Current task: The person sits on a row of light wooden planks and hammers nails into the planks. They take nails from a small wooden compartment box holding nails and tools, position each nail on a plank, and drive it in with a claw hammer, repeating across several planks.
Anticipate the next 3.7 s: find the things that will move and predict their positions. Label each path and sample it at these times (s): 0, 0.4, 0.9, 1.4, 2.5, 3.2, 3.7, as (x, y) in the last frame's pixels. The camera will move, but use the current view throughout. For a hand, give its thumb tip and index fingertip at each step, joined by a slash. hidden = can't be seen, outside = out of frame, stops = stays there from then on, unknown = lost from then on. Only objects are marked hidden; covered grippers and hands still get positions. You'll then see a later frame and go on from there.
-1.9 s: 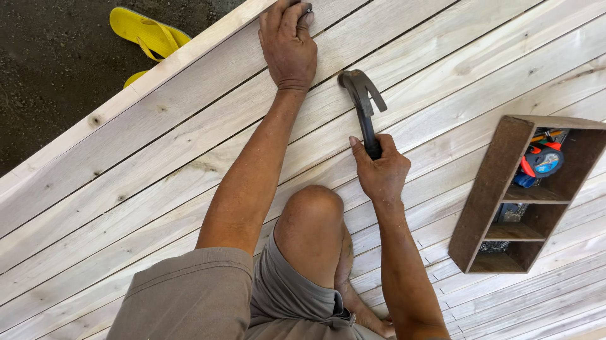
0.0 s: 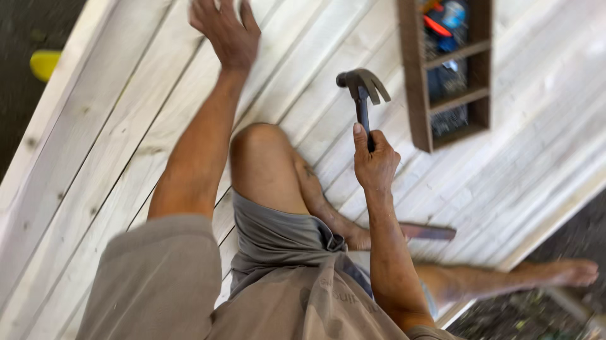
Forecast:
claw hammer with black handle: (361, 104) (423, 183) (400, 197) (400, 196) (404, 197) (387, 170) (397, 164)
right hand: (356, 124)/(361, 146) (410, 199)/(405, 218) (392, 215)/(390, 226) (390, 212)/(388, 223) (392, 213)/(391, 224) (377, 189)/(378, 207) (386, 183)/(387, 199)

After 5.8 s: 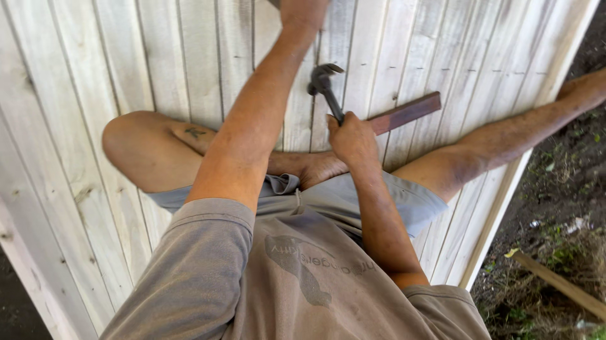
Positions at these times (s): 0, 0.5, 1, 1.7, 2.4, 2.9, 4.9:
claw hammer with black handle: (329, 96) (325, 91) (328, 92) (265, 77) (238, 64) (235, 70) (328, 90)
right hand: (329, 116)/(345, 126) (328, 115)/(342, 124) (331, 115)/(346, 123) (267, 103)/(295, 114) (243, 90)/(268, 99) (237, 94)/(260, 99) (325, 112)/(340, 124)

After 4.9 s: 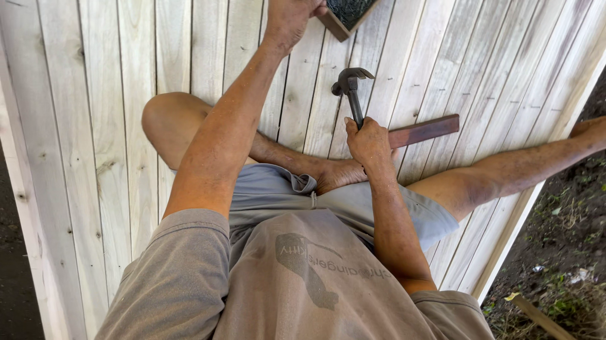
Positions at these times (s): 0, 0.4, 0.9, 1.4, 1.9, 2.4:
claw hammer with black handle: (353, 98) (294, 80) (250, 53) (251, 40) (235, 58) (236, 61)
right hand: (348, 118)/(360, 132) (295, 103)/(316, 120) (250, 76)/(272, 94) (250, 68)/(270, 85) (236, 78)/(256, 89) (238, 77)/(259, 87)

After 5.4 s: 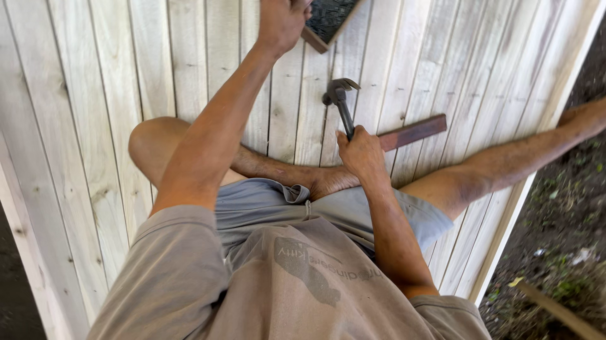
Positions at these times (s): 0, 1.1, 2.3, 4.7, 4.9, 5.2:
claw hammer with black handle: (343, 108) (196, 61) (203, 76) (328, 97) (330, 104) (269, 100)
left hand: outside/(311, 2) (164, 64)/(163, 61) (166, 66)/(164, 62) unknown
right hand: (339, 133)/(355, 142) (204, 92)/(227, 96) (211, 97)/(231, 101) (333, 127)/(343, 131) (329, 130)/(343, 135) (274, 128)/(297, 136)

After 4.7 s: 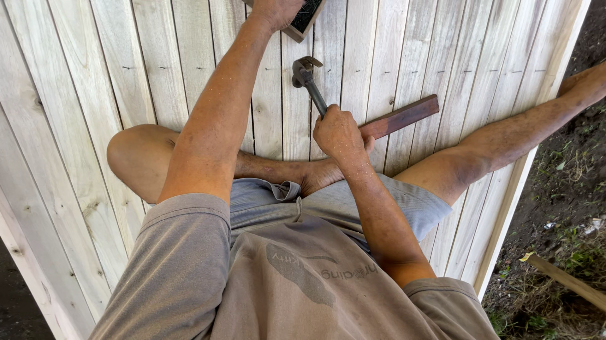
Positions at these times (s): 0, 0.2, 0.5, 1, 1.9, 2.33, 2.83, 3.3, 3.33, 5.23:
claw hammer with black handle: (312, 88) (314, 95) (249, 97) (158, 80) (112, 62) (99, 52) (149, 67) (314, 91) stops
right hand: (321, 118)/(332, 121) (316, 122)/(331, 126) (256, 126)/(282, 132) (172, 110)/(200, 110) (125, 89)/(153, 89) (114, 84)/(145, 86) (164, 99)/(193, 100) (309, 118)/(329, 130) (315, 119)/(334, 130) (321, 123)/(333, 128)

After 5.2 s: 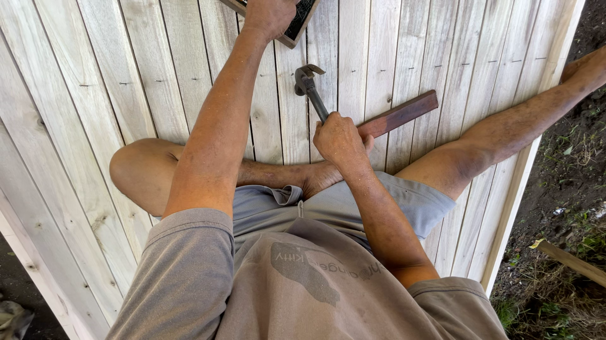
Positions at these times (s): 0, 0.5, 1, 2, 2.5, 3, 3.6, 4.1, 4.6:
claw hammer with black handle: (313, 94) (314, 94) (316, 96) (141, 95) (81, 69) (61, 72) (68, 84) (78, 84) (196, 78)
right hand: (319, 125)/(332, 130) (319, 125)/(333, 130) (318, 126)/(334, 132) (158, 122)/(187, 120) (99, 98)/(127, 97) (80, 101)/(110, 98) (83, 104)/(108, 102) (91, 102)/(115, 101) (202, 105)/(233, 109)

